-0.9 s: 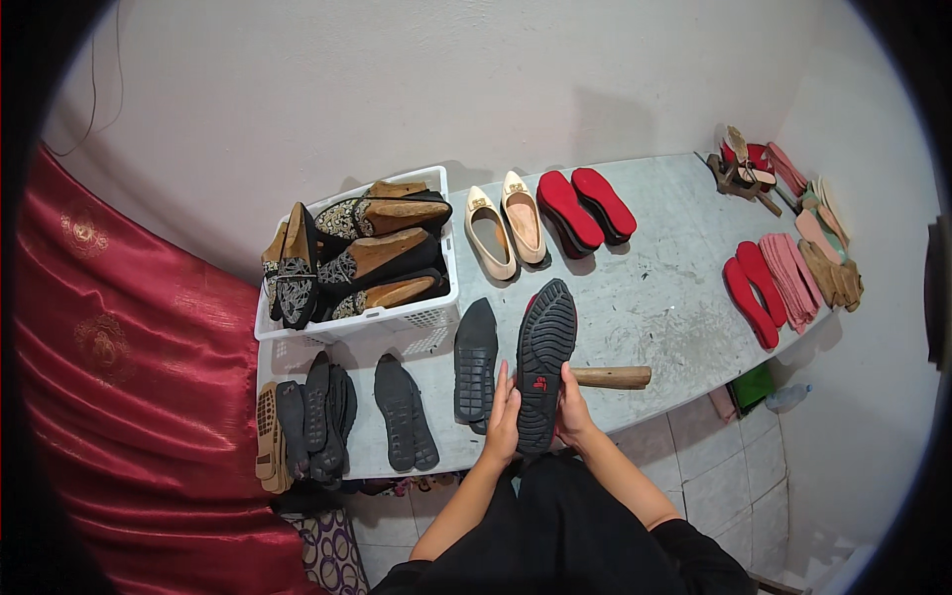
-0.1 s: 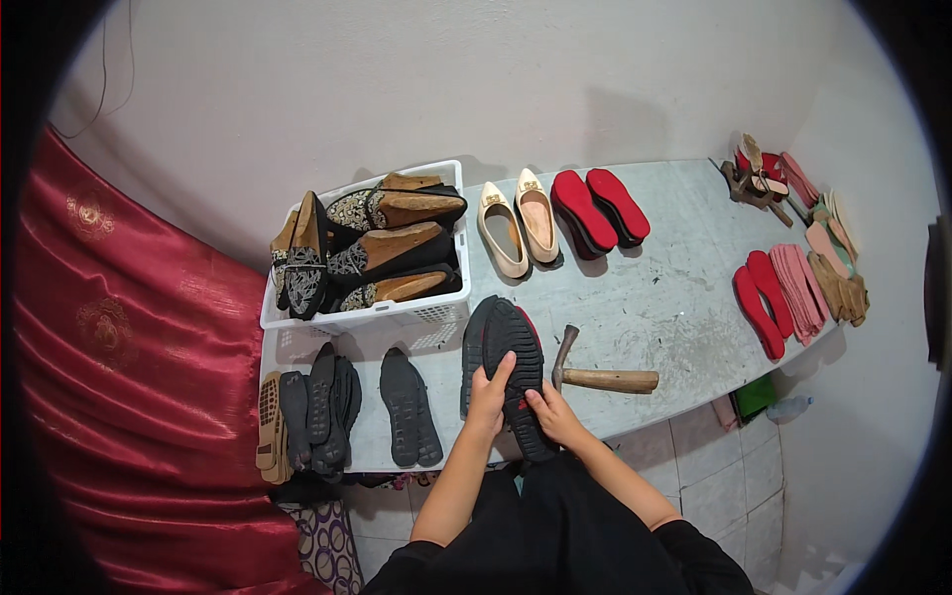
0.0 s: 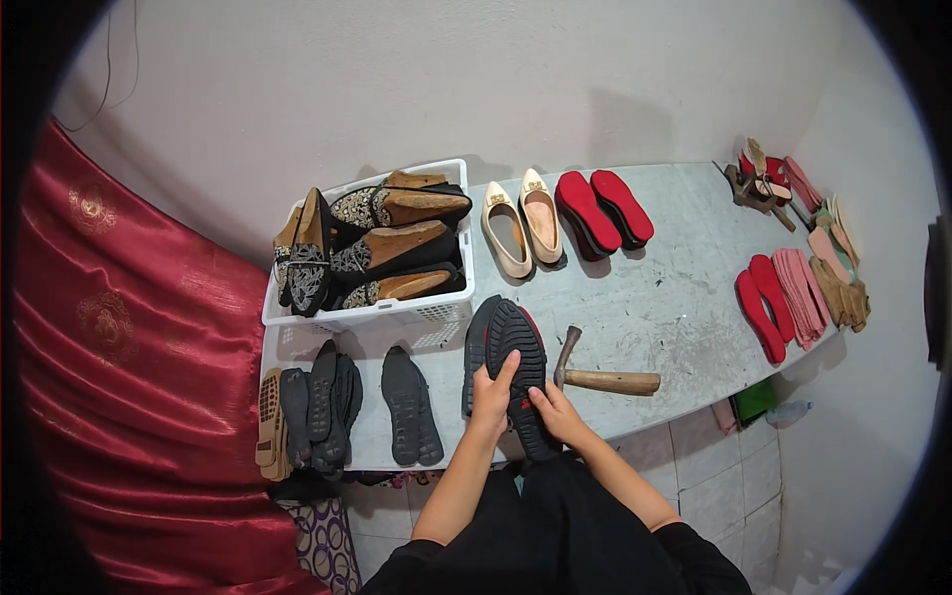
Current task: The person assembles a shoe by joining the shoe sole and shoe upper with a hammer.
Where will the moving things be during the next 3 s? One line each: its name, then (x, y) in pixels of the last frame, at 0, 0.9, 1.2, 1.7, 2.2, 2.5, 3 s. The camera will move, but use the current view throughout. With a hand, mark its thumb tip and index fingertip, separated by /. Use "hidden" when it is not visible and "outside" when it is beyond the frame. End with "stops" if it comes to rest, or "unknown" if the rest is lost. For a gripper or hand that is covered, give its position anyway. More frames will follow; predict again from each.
shoe with black ribbed sole: (521, 379) (524, 382) (524, 385) (522, 386) (523, 388) (501, 368) (505, 369)
left hand: (515, 354)/(518, 353) (508, 356)/(515, 351) (506, 361)/(511, 362) (510, 364)/(509, 364) (516, 367)/(513, 366) (480, 345)/(489, 341) (500, 358)/(501, 353)
right hand: (530, 390)/(521, 378) (524, 386)/(532, 382) (528, 355)/(540, 361) (517, 341)/(527, 344) (517, 336)/(523, 345) (507, 389)/(507, 379) (514, 387)/(520, 379)

